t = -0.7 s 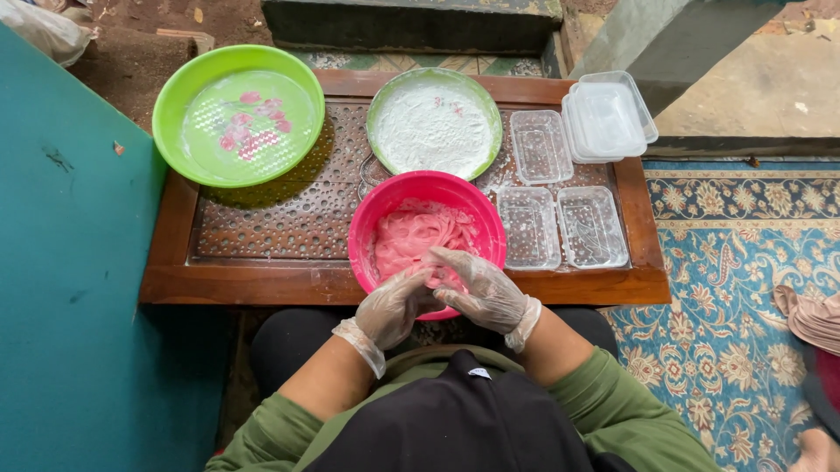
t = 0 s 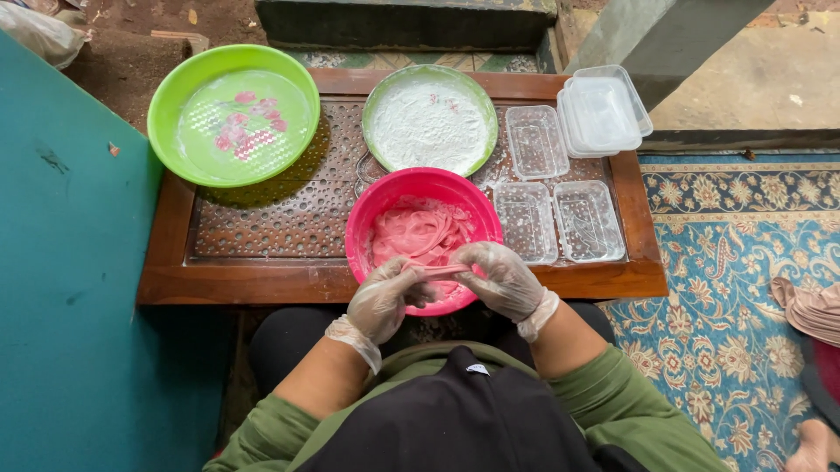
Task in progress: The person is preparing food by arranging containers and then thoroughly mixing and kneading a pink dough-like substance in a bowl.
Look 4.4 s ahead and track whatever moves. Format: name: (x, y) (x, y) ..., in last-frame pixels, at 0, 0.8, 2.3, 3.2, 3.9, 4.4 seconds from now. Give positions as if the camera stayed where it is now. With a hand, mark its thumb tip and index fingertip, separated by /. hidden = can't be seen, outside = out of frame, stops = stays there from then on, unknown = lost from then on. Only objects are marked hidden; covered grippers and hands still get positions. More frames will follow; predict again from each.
left hand: (426, 266)/(421, 275) (424, 257)/(438, 258) (436, 270)/(435, 279) (411, 260)/(421, 262) (436, 263)/(439, 268) (423, 271)/(419, 276)
right hand: (454, 275)/(455, 268) (426, 293)/(424, 241) (438, 289)/(425, 252) (470, 265)/(467, 261) (435, 286)/(428, 260) (457, 282)/(458, 279)

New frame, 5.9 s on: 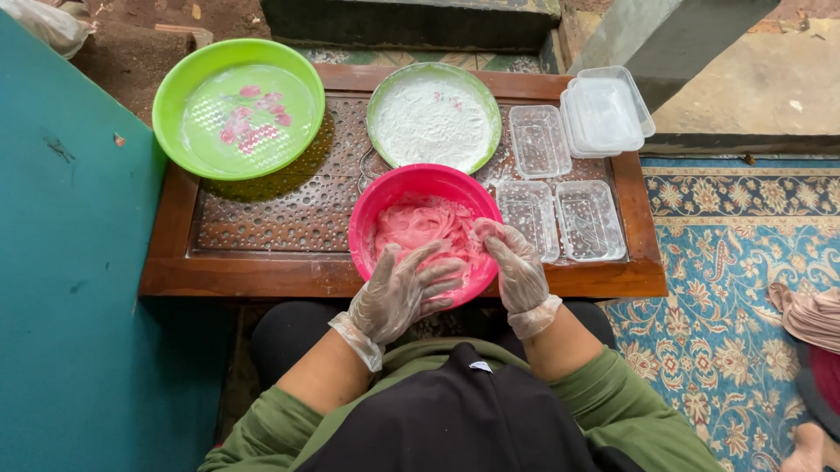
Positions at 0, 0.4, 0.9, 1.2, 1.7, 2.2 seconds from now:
small piece of pink dough: (483, 235) (463, 248) (468, 239) (442, 256) (429, 269) hidden
left hand: (383, 243)/(439, 240) (374, 244)/(434, 235) (372, 229)/(407, 212) (387, 219)/(418, 207) (424, 242)/(421, 220) (407, 234)/(432, 211)
right hand: (484, 233)/(480, 227) (455, 253)/(456, 236) (456, 248)/(458, 232) (430, 265)/(429, 236) (430, 281)/(443, 223) (405, 309)/(381, 254)

